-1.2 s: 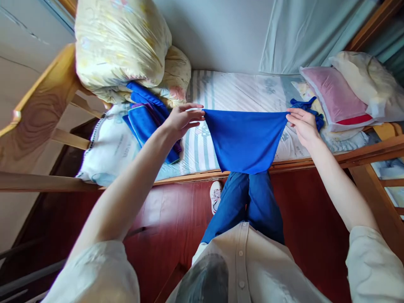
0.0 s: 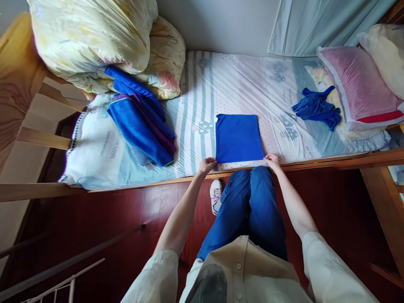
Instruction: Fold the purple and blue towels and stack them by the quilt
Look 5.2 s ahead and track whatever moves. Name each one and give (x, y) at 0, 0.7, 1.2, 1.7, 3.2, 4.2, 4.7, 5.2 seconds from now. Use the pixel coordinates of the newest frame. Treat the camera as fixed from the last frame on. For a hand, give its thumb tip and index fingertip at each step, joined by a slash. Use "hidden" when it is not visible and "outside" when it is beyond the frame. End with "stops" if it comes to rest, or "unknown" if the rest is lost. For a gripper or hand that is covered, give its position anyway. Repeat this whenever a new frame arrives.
square royal blue towel: (239, 138) (240, 144) (239, 145) (239, 146) (238, 143) stops
left hand: (220, 160)/(215, 160) (221, 167)/(217, 163) (219, 132)/(218, 130) (218, 124)/(218, 120) (215, 168)/(216, 168) (224, 130)/(217, 122) (223, 177)/(223, 166) (221, 166)/(217, 163)
right hand: (261, 157)/(266, 158) (263, 163)/(267, 163) (255, 137)/(255, 134) (254, 125)/(253, 120) (251, 149)/(251, 141) (251, 149)/(250, 141) (262, 158)/(262, 155) (261, 158)/(264, 159)

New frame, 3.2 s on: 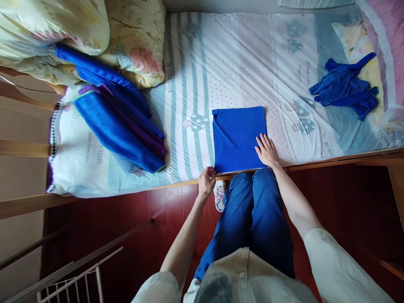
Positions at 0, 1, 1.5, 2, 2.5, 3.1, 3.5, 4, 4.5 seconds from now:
left hand: (214, 171)/(214, 170) (223, 123)/(215, 113) (223, 181)/(223, 167) (220, 167)/(216, 163) (219, 168)/(221, 161) (217, 155)/(216, 154) (214, 163)/(213, 163) stops
right hand: (256, 147)/(255, 136) (256, 147)/(255, 136) (269, 157)/(270, 152) (268, 157)/(271, 159) (266, 160)/(267, 156) (266, 151)/(268, 150) (264, 157)/(265, 156) stops

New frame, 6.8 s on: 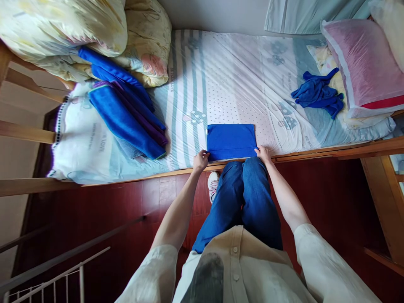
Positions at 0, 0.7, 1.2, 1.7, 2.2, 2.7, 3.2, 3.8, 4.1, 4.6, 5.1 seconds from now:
left hand: (207, 153)/(208, 153) (208, 155)/(208, 152) (212, 162)/(215, 151) (207, 158)/(212, 149) (206, 150)/(207, 153) (205, 150)/(205, 153) (209, 154)/(210, 148) (208, 154)/(214, 145) (207, 154)/(211, 148) (204, 145)/(204, 147) unknown

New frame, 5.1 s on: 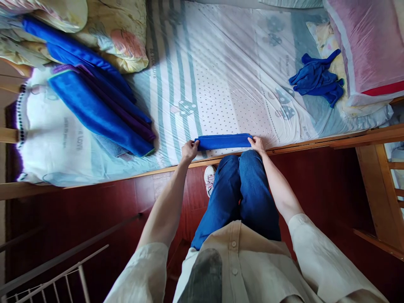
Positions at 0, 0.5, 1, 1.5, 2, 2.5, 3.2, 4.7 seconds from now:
square royal blue towel: (224, 141) (224, 141) (220, 142) (210, 136) (164, 124) (116, 117) (126, 118) (161, 117)
right hand: (247, 137)/(249, 142) (246, 137)/(249, 142) (239, 135)/(235, 131) (212, 142)/(203, 117) (160, 130)/(166, 117) (86, 123)/(102, 110) (130, 125)/(125, 112) (246, 160)/(247, 157)

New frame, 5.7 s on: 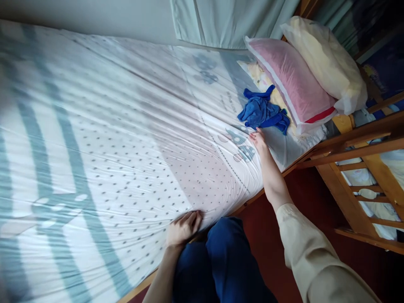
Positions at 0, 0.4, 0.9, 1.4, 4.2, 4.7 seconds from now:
long lighter blue towel: (258, 112) (259, 114) outside outside hidden hidden
left hand: (198, 212)/(197, 221) (198, 211)/(196, 219) outside/(214, 291) outside unknown
right hand: (253, 133)/(254, 126) (263, 129)/(262, 127) outside outside outside/(328, 295) (343, 296)/(330, 288)

